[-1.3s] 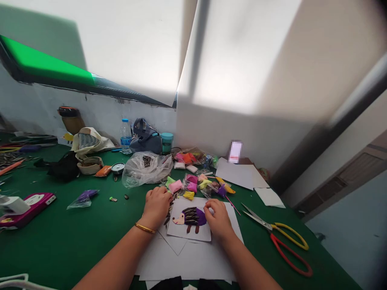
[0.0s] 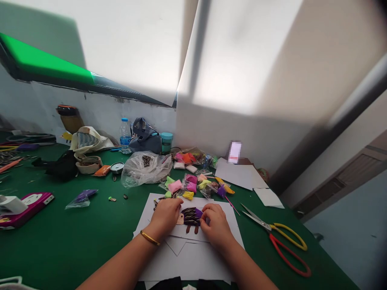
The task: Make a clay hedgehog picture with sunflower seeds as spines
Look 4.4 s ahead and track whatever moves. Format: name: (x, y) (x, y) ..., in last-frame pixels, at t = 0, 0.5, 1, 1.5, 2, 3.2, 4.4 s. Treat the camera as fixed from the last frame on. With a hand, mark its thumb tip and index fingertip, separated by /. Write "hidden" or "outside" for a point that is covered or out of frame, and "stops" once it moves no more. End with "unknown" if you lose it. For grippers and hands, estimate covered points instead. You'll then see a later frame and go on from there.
left hand: (179, 205)/(183, 205) (179, 205)/(183, 205) (179, 205)/(183, 205) (166, 198)/(167, 199) (168, 210)/(167, 211) (191, 215)/(193, 218) (179, 208)/(184, 205)
right hand: (204, 220)/(203, 222) (203, 220)/(201, 223) (205, 216)/(203, 218) (210, 211)/(205, 211) (209, 210)/(205, 212) (199, 218)/(198, 219) (203, 213)/(201, 217)

